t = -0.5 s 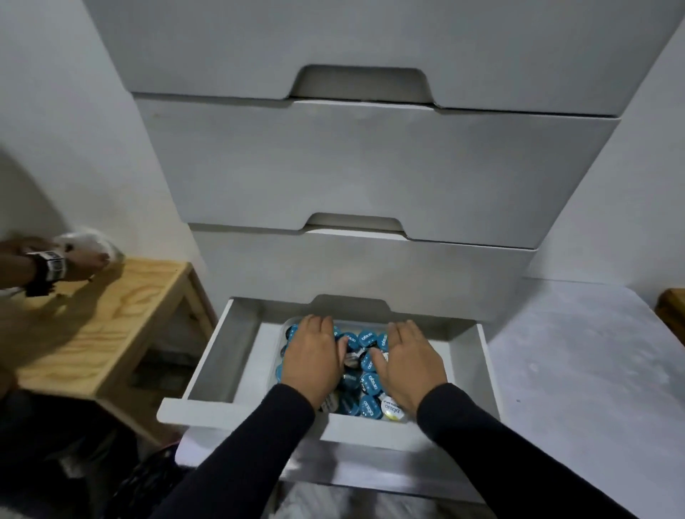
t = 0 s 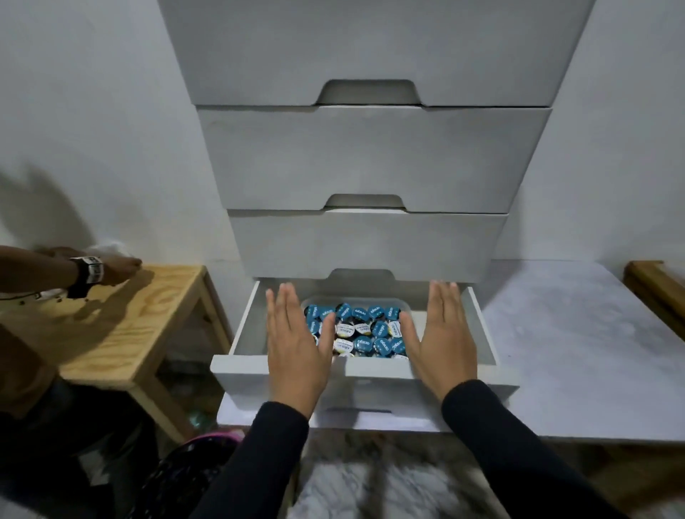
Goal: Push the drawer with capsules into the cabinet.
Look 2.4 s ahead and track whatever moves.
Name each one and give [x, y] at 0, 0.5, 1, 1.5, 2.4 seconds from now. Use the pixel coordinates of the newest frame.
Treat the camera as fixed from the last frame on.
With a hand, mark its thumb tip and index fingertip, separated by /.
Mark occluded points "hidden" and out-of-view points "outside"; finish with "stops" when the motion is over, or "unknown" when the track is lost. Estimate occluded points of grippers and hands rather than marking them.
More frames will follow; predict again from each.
white drawer with capsules: [366, 387] [366, 387] [353, 379] [356, 341] [356, 302]
left hand: [333, 313]/[288, 284] [305, 405]/[233, 382] [315, 382]/[240, 374] [322, 341]/[253, 338] [325, 303]/[268, 300]
right hand: [404, 309]/[436, 275] [375, 407]/[437, 393] [387, 379]/[455, 380] [388, 338]/[448, 334] [384, 305]/[432, 299]

